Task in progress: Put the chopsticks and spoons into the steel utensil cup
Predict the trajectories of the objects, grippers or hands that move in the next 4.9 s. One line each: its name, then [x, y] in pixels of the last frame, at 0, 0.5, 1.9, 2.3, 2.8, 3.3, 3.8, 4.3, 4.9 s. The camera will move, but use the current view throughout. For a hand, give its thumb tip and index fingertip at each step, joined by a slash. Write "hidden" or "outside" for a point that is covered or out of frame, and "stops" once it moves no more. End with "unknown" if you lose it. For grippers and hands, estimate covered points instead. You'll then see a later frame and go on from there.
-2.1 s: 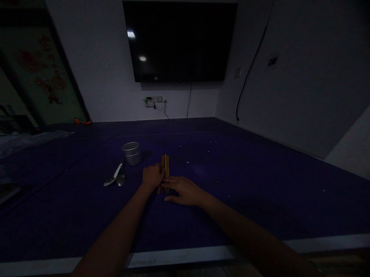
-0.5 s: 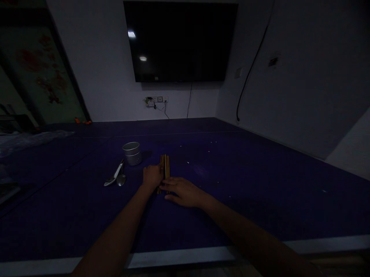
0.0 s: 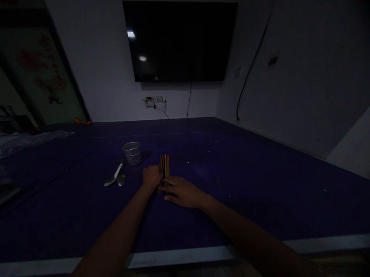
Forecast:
left hand: [162, 169]/[160, 171] [162, 169]/[160, 170] [167, 170]/[161, 169] [166, 170]/[161, 168] [164, 171]/[161, 168] [167, 169]/[164, 171] [167, 172]/[165, 174] [168, 174]/[165, 174] [169, 170]/[166, 171]
right hand: [164, 201]/[158, 191] [164, 201]/[159, 191] [175, 189]/[166, 189] [174, 189]/[166, 188] [172, 187]/[162, 182] [171, 189]/[166, 189] [170, 189]/[169, 189] [170, 188]/[168, 186] [169, 190]/[167, 186]

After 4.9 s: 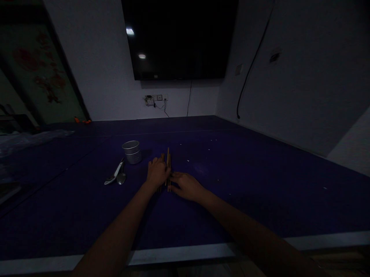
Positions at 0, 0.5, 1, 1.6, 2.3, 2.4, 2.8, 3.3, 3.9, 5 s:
right hand: [169, 189]/[167, 185] [174, 184]/[174, 184] [175, 180]/[175, 183] [170, 186]/[165, 180] stops

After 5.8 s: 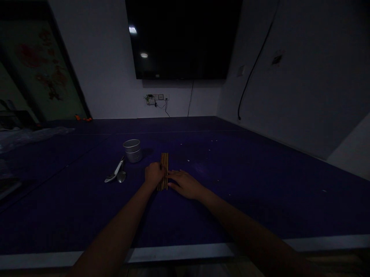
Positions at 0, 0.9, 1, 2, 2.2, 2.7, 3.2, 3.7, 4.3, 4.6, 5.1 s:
right hand: [169, 185]/[164, 178] [168, 185]/[164, 178] [168, 185]/[164, 178] [169, 185]/[162, 181] [169, 184]/[164, 183] [175, 182]/[164, 183] [169, 186]/[165, 185] [166, 192]/[165, 185] [166, 192]/[166, 185] stops

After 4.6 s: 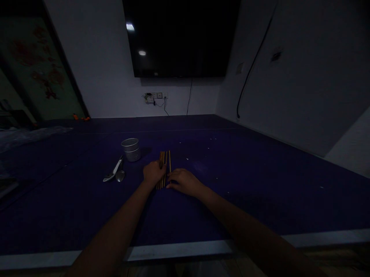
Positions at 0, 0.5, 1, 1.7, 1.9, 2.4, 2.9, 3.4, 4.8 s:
right hand: [167, 188]/[167, 184] [167, 185]/[168, 185] [167, 181]/[166, 181] [165, 187]/[161, 187] [165, 187]/[162, 188] [168, 184]/[164, 178] stops

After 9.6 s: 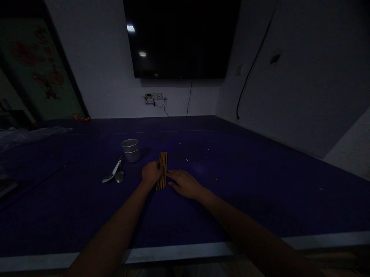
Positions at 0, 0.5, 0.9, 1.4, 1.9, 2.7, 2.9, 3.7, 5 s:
right hand: [169, 184]/[163, 176] [170, 185]/[160, 178] [171, 186]/[159, 183] [171, 186]/[158, 182] [170, 185]/[160, 178] [169, 184]/[161, 178] [169, 184]/[161, 178] [169, 185]/[162, 177] [170, 182]/[163, 175]

